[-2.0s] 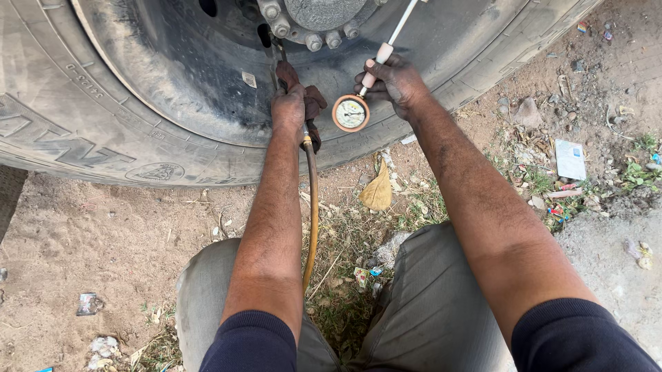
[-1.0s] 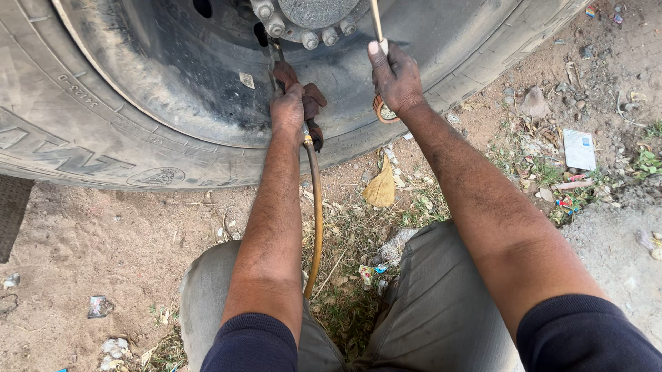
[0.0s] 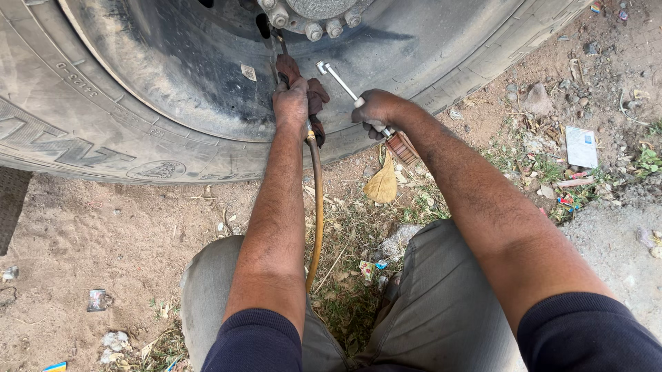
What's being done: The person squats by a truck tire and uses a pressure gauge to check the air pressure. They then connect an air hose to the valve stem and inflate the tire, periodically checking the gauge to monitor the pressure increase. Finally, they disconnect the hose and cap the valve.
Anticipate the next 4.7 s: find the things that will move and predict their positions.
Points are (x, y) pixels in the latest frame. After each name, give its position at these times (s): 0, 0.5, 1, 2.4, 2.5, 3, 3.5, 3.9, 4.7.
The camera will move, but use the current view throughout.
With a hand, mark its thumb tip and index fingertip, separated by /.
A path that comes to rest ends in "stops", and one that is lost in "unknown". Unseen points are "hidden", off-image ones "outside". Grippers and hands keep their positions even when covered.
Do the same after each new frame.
orange dial pressure gauge with long stem: (402, 149) (376, 156) (349, 167) (362, 154) (366, 140) (362, 108) (351, 102) (351, 101) (351, 107)
left hand: (304, 83)/(304, 83) (302, 80)/(302, 78) (301, 78)/(300, 75) (303, 86)/(301, 85) (303, 86)/(302, 87) (300, 86)/(301, 87) (300, 89)/(298, 88) (300, 90)/(299, 90) (299, 95)/(297, 95)
right hand: (351, 119)/(356, 118) (328, 102)/(338, 114) (315, 116)/(315, 124) (349, 102)/(352, 102) (360, 81)/(358, 82) (362, 32)/(361, 38) (351, 18)/(346, 36) (350, 18)/(347, 34) (349, 25)/(344, 42)

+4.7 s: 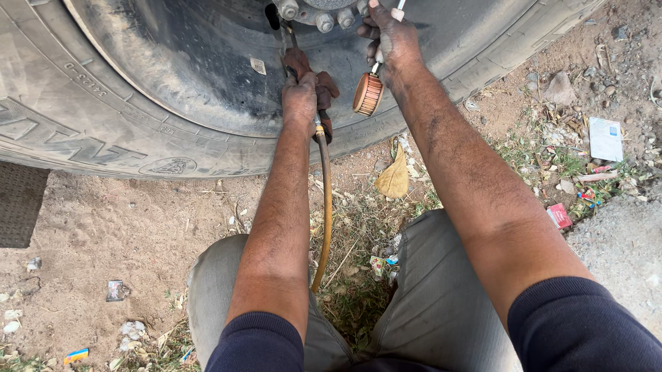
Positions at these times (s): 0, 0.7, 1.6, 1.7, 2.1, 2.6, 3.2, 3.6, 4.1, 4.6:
orange dial pressure gauge with long stem: (368, 94) (373, 96) (384, 110) (376, 116) (374, 142) (363, 167) (367, 171) (360, 172) (358, 177) (372, 132)
yellow air hose with metal chuck: (327, 182) (339, 182) (336, 178) (336, 178) (338, 177) (347, 176) (355, 177) (351, 174) (353, 178) (346, 176)
dark reddish-brown rag: (324, 86) (328, 82) (332, 83) (333, 82) (332, 84) (337, 83) (344, 81) (340, 75) stops
left hand: (314, 77)/(312, 76) (317, 75)/(319, 73) (324, 77)/(319, 76) (325, 76)/(321, 78) (326, 76)/(329, 74) (331, 74)/(329, 69) (341, 67)/(350, 71) (333, 55)/(349, 64) (331, 56)/(341, 66) (326, 56)/(342, 73)
right hand: (373, 3)/(366, 23) (375, 9)/(370, 26) (398, 53)/(394, 49) (385, 63)/(390, 61) (346, 88)/(343, 96) (338, 107)/(337, 114) (335, 106)/(340, 114) (331, 106)/(336, 114) (331, 110)/(337, 121) (386, 74)/(382, 76)

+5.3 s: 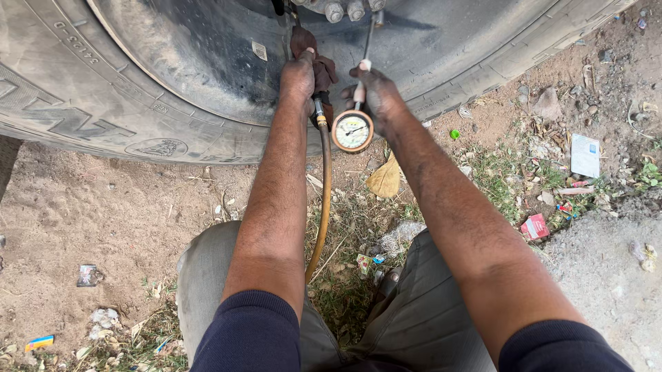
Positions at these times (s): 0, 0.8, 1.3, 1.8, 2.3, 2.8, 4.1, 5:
orange dial pressure gauge with long stem: (352, 131) (347, 132) (350, 138) (348, 139) (347, 144) (352, 153) (349, 154) (346, 156)
left hand: (310, 50)/(319, 66) (309, 49)/(325, 63) (310, 44)/(327, 57) (310, 45)/(327, 57) (309, 45)/(325, 55) (309, 43)/(321, 53) (305, 46)/(315, 56) (303, 48)/(314, 58)
right hand: (357, 67)/(351, 75) (350, 62)/(336, 75) (346, 64)/(340, 79) (341, 64)/(338, 77) (329, 71)/(331, 86) (314, 94)/(321, 104) (311, 105)/(317, 101) (310, 108)/(315, 105)

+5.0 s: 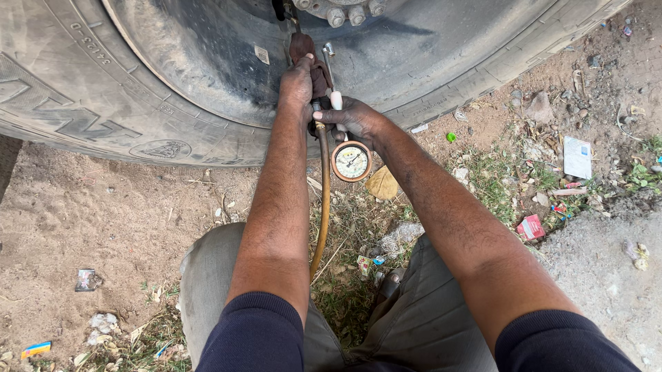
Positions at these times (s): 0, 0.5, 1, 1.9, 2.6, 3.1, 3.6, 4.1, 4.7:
orange dial pressure gauge with long stem: (352, 161) (354, 161) (350, 169) (270, 108) (262, 110) (267, 113) (269, 115) (287, 133) (385, 167)
yellow air hose with metal chuck: (326, 178) (327, 176) (306, 162) (240, 208) (246, 211) (230, 216) (238, 221) (265, 231) (333, 199)
dark reddish-brown rag: (319, 75) (320, 74) (324, 94) (222, 82) (220, 87) (220, 84) (221, 91) (249, 102) (321, 97)
left hand: (308, 56)/(319, 66) (307, 53)/(321, 63) (315, 60)/(313, 63) (207, 69)/(195, 79) (208, 77)/(197, 81) (218, 86)/(200, 88) (219, 96)/(203, 96) (238, 102)/(227, 106) (303, 68)/(316, 86)
right hand: (315, 114)/(321, 111) (318, 116)/(322, 107) (338, 106)/(329, 118) (238, 29)/(236, 60) (232, 32)/(235, 62) (237, 40)/(252, 55) (239, 41)/(247, 71) (249, 48)/(249, 78) (353, 91)/(356, 117)

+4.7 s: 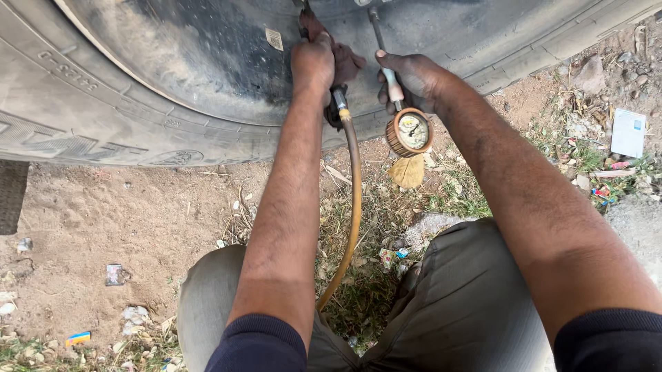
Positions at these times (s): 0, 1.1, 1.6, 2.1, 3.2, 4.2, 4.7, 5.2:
orange dial pressure gauge with long stem: (410, 132) (373, 160) (362, 162) (362, 169) (346, 173) (374, 46) (361, 47) (361, 47)
yellow air hose with metal chuck: (356, 167) (368, 157) (348, 167) (345, 169) (346, 173) (335, 166) (334, 167) (338, 172)
dark reddish-brown rag: (343, 62) (348, 54) (337, 67) (335, 72) (335, 76) (331, 71) (331, 73) (332, 80)
left hand: (325, 31)/(339, 49) (328, 21)/(344, 33) (319, 28)/(344, 43) (323, 44)/(339, 51) (325, 50)/(341, 57) (318, 45)/(339, 70) (316, 50)/(333, 64) (317, 52)/(323, 63)
right hand: (377, 52)/(380, 81) (360, 68)/(349, 98) (332, 108)/(336, 107) (325, 108)/(329, 115) (323, 100)/(328, 116) outside (408, 13)/(401, 16) (342, 82)/(318, 113)

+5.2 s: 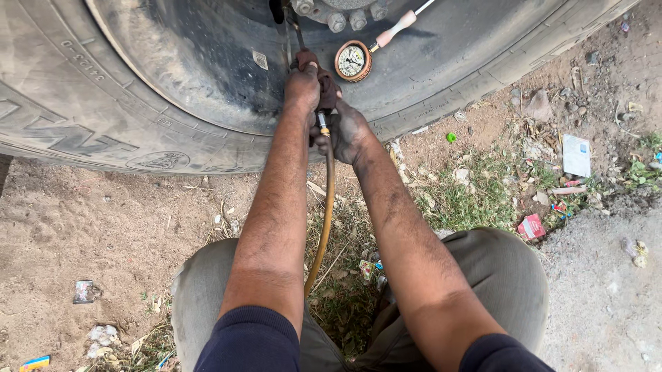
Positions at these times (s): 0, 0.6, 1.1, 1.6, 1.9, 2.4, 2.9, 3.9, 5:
dark reddish-brown rag: (326, 88) (279, 32) (278, 33) (275, 36) (299, 34) (320, 70) (316, 67) (317, 74) (312, 72)
left hand: (313, 59)/(317, 71) outside/(244, 1) (284, 46)/(272, 37) (298, 81)/(283, 77) outside (336, 78)/(317, 75) (334, 78)/(332, 83) (335, 85)/(332, 89) (330, 85)/(325, 87)
right hand: (339, 91)/(314, 121) (330, 99)/(317, 123) (321, 97)/(311, 121) (323, 95)/(314, 120) (327, 93)/(319, 117) (325, 110)/(316, 118) (322, 111)/(317, 107) (328, 113)/(321, 119) (324, 114)/(317, 122)

